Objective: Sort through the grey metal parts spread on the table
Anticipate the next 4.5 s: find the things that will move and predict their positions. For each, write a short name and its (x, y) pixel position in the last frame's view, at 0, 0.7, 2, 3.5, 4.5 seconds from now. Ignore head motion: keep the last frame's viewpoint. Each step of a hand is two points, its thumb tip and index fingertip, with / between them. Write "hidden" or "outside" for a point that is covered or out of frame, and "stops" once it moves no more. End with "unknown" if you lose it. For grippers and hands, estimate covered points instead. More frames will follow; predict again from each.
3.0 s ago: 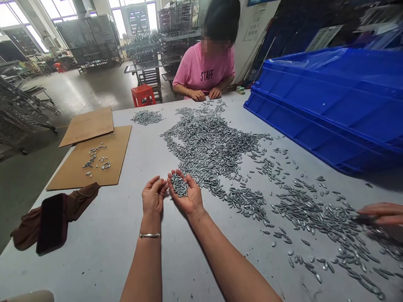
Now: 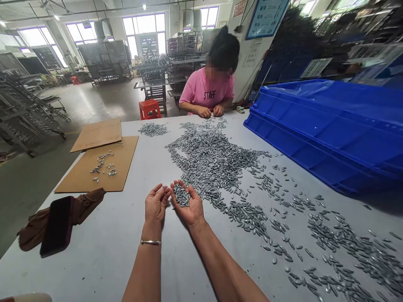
handful of small grey metal parts: (181, 195) (181, 194) (192, 189) (178, 197) (175, 204)
left hand: (164, 188)/(161, 185) (159, 189)/(159, 186) (181, 203)/(180, 203) (159, 194)/(168, 186) (173, 194)/(176, 189)
right hand: (187, 186)/(181, 182) (187, 185)/(181, 181) (200, 180)/(192, 175) (196, 184)/(182, 179) unknown

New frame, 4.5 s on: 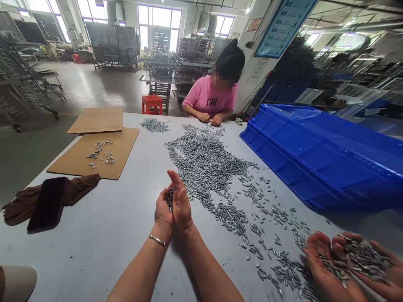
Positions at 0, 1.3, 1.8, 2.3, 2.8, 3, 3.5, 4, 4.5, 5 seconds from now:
handful of small grey metal parts: (169, 198) (165, 192) (166, 190) (164, 191) (161, 190) (161, 189) (162, 190) (162, 190) (164, 191) (165, 191)
left hand: (168, 188)/(172, 184) (157, 183)/(163, 175) (153, 181)/(163, 173) (150, 180)/(162, 175) (144, 179)/(159, 174) (142, 178)/(157, 173) (142, 179)/(159, 172) stops

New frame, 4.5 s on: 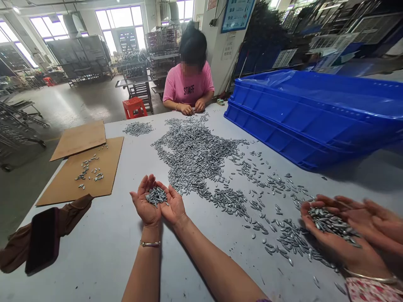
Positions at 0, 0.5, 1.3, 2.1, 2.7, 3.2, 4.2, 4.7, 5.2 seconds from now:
handful of small grey metal parts: (156, 196) (157, 196) (162, 196) (167, 190) (165, 193) (165, 195) (161, 200) (157, 199) (154, 198)
left hand: (129, 192)/(147, 178) (129, 193)/(146, 178) (133, 195)/(147, 175) (142, 189)/(152, 182) (148, 193)/(155, 184) (149, 194)/(155, 186) (154, 193)/(157, 186) (150, 193)/(151, 185) (146, 193)/(147, 184)
right hand: (168, 185)/(159, 183) (167, 185)/(158, 183) (165, 186)/(159, 182) (173, 180)/(166, 177) (179, 178)/(167, 177) (179, 179)/(165, 177) (183, 180)/(164, 174) (183, 180)/(179, 184) (174, 183)/(171, 183)

